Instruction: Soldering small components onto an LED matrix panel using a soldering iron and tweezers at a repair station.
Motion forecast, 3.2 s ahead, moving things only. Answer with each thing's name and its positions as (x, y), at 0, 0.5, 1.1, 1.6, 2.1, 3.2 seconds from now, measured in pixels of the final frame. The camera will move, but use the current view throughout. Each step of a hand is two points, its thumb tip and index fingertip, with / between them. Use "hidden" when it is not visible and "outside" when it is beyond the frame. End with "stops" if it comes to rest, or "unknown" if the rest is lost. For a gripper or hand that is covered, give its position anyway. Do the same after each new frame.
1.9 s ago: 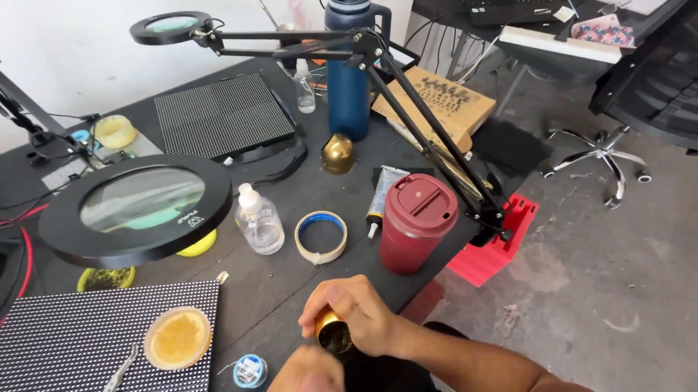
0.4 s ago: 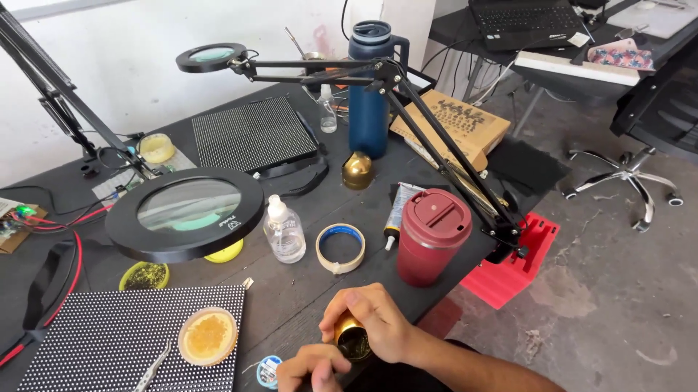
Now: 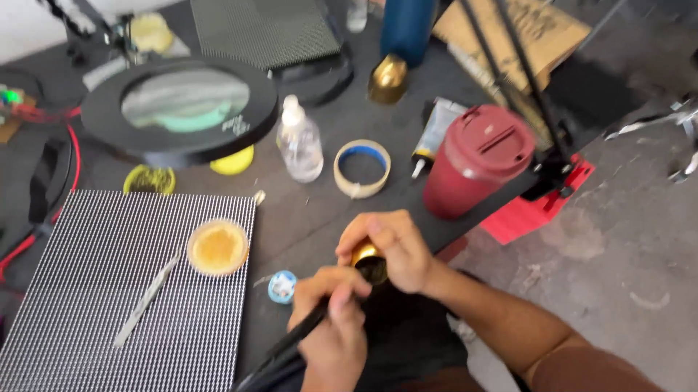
black soldering iron: (311, 323) (314, 316) (301, 323) (318, 326) (352, 349) (315, 341)
left hand: (334, 292)/(357, 299) (337, 287)/(354, 293) (333, 282)/(346, 289) (338, 285)/(358, 308) (364, 328)/(371, 332) (324, 295)/(348, 335)

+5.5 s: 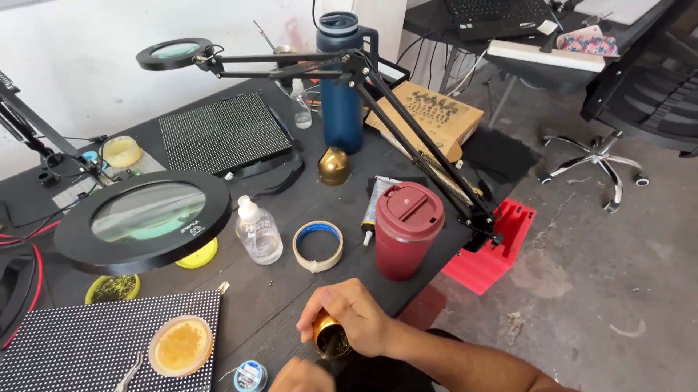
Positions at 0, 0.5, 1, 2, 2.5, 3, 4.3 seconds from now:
left hand: (302, 377)/outside (321, 382)/outside (283, 352)/(290, 373) (339, 365)/(364, 390) (322, 370)/outside (320, 375)/outside (323, 371)/outside

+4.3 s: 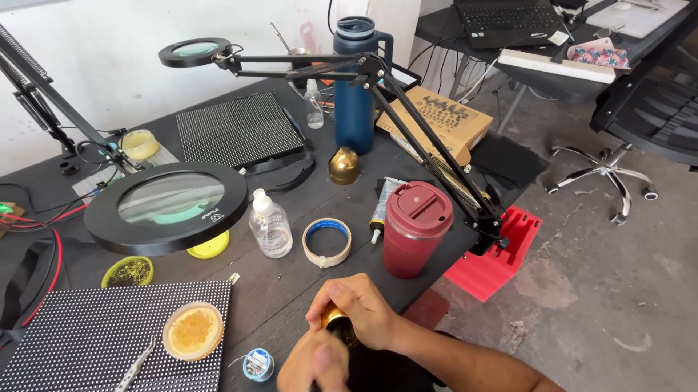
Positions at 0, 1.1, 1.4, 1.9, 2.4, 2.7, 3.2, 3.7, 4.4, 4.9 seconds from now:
black soldering iron: hidden hidden hidden hidden hidden (312, 385) outside outside outside outside
blue solder wire spool: (257, 364) (257, 364) (257, 364) (257, 364) (257, 364) (257, 364) (257, 364) (257, 364) outside outside
left hand: (325, 345)/(351, 374) (337, 359)/(352, 387) (312, 356)/outside (331, 345)/(349, 385) (363, 369)/(369, 386) (313, 352)/(339, 376) outside outside outside outside
right hand: (328, 284)/(313, 320) (329, 283)/(315, 322) (330, 285)/(313, 321) (330, 283)/(314, 320) (330, 282)/(315, 320) (330, 284)/(311, 316) (313, 290)/(298, 313) outside/(231, 374) outside outside

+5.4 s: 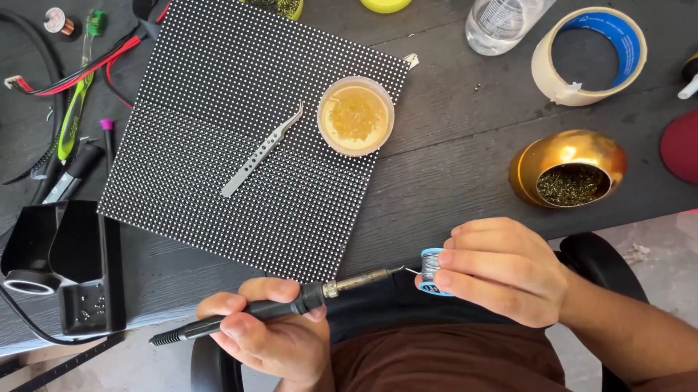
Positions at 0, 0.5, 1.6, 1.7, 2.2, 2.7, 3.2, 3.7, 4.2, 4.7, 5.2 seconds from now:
black soldering iron: (280, 306) (282, 306) (284, 305) (283, 305) (283, 305) (283, 305) (283, 305) (283, 306) (283, 304) (166, 363) outside
blue solder wire spool: (436, 271) (435, 272) (436, 271) (436, 271) (436, 271) (436, 271) (436, 271) (436, 271) (443, 270) (445, 203) (428, 182)
left hand: (265, 293)/(231, 292) (276, 285)/(234, 299) (237, 305)/(245, 290) (237, 305)/(243, 289) (234, 308)/(242, 289) (233, 309)/(239, 289) (234, 307)/(242, 291) (240, 305)/(244, 289) (233, 308)/(240, 288) outside/(92, 370) outside
right hand: (441, 278)/(443, 273) (444, 280)/(442, 272) (428, 278)/(443, 270) (427, 278)/(442, 270) (432, 279)/(441, 271) (437, 278)/(441, 269) (431, 280)/(441, 271) (427, 280)/(441, 270) (428, 278)/(448, 264) (426, 229)/(428, 200) (343, 253)/(322, 227)

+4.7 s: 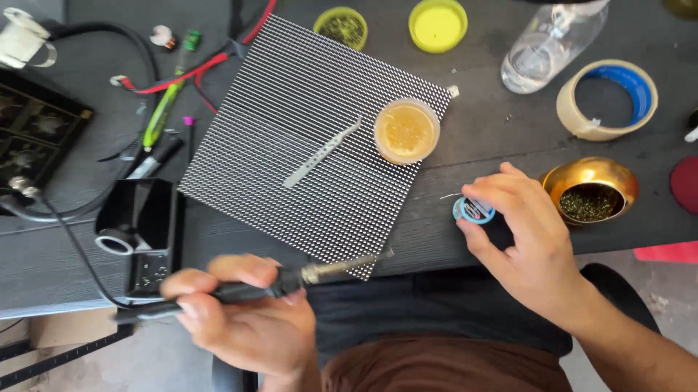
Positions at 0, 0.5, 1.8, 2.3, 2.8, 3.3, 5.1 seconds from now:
black soldering iron: (262, 287) (146, 251) (235, 244) (310, 264) (329, 266) (329, 265) (345, 310)
blue solder wire spool: (474, 208) (463, 188) stops
curved metal tweezers: (322, 155) (322, 155) (521, 235) (465, 278) (478, 276) (487, 271) (458, 285)
left hand: (191, 299)/(209, 283) (75, 258)/(96, 247) (229, 272)/(208, 221) (308, 265)/(319, 289) (336, 270)/(344, 278) (342, 262)/(328, 276) (308, 308)/(315, 317)
right hand: (463, 219)/(468, 192) (403, 220)/(392, 194) (460, 264)/(459, 231) (418, 246)/(422, 232) (426, 236)/(430, 220) (437, 242)/(429, 229) (407, 242)/(395, 224)

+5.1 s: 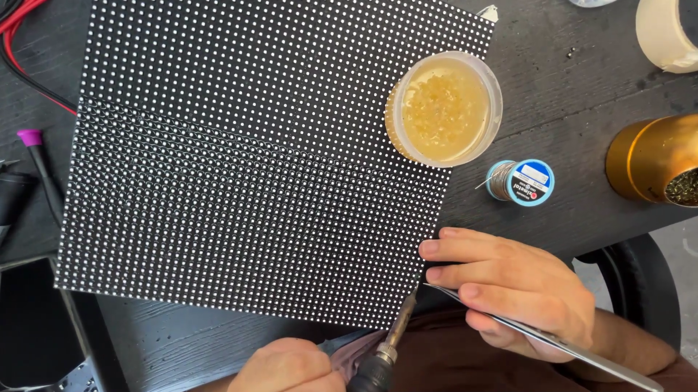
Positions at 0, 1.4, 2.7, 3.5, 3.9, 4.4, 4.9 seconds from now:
left hand: (328, 385)/(338, 390) (408, 360)/(363, 382) (360, 356)/(355, 388) (406, 347)/(364, 391) (412, 345)/(365, 391) (388, 350)/(417, 382) (392, 350)/(408, 384)

